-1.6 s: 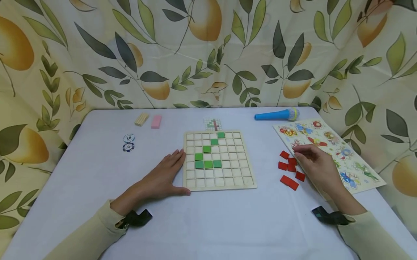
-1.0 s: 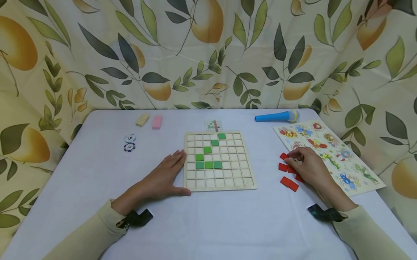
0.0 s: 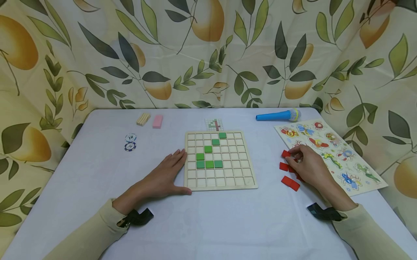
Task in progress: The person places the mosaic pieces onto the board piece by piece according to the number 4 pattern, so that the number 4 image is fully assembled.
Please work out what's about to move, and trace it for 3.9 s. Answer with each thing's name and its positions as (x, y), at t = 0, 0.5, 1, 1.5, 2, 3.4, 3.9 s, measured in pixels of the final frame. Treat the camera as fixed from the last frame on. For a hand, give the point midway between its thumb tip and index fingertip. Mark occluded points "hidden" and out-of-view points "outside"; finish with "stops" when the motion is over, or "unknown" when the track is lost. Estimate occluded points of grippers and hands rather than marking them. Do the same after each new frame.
red square mosaic tile: (285, 154) (268, 148) (233, 140) (223, 141) stops
right hand: (294, 157) (276, 152) (241, 143) (231, 143) (232, 140) (296, 182) (294, 182)

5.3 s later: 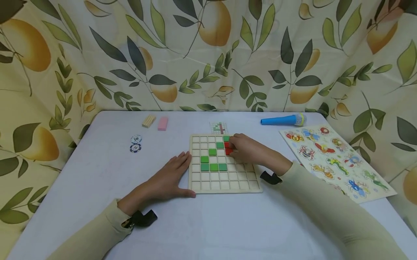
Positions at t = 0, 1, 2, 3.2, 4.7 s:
red square mosaic tile: (298, 192) (298, 192) (298, 192) (300, 188) (230, 158)
right hand: (238, 153) (257, 150) (307, 186) (308, 191) (239, 161)

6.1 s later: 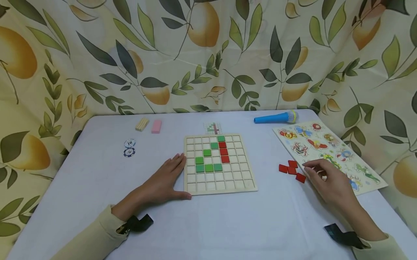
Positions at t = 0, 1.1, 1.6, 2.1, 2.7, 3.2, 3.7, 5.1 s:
red square mosaic tile: (300, 178) (301, 178) (288, 172) (243, 169) (224, 166) stops
red square mosaic tile: (283, 168) (283, 168) (283, 168) (283, 168) (283, 168) (283, 168) (283, 168) (262, 165)
right hand: (309, 168) (309, 182) (296, 174) (251, 172) (232, 167) (240, 166) (289, 164) (271, 167)

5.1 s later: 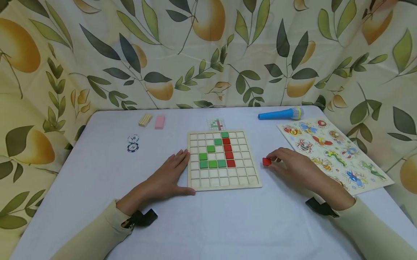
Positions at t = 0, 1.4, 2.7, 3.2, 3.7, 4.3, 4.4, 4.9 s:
red square mosaic tile: (267, 162) (233, 172) stops
red square mosaic tile: (296, 168) (296, 168) (296, 168) (296, 168) (297, 168) (295, 167) (291, 169) (262, 168)
right hand: (276, 164) (241, 175) (295, 159) (304, 170) (305, 170) (303, 170) (299, 171) (270, 172)

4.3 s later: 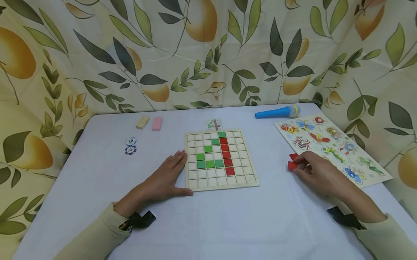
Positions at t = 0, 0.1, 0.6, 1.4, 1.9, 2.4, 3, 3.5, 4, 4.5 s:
red square mosaic tile: (293, 165) (288, 167) (259, 167) (231, 179) stops
red square mosaic tile: (294, 157) (294, 157) (294, 157) (294, 157) (294, 157) (294, 157) (293, 156) (280, 152) (246, 156) (235, 161)
right hand: (300, 168) (296, 169) (267, 170) (240, 181) (260, 167) (301, 153) (302, 157) (288, 154) (254, 161) (244, 167)

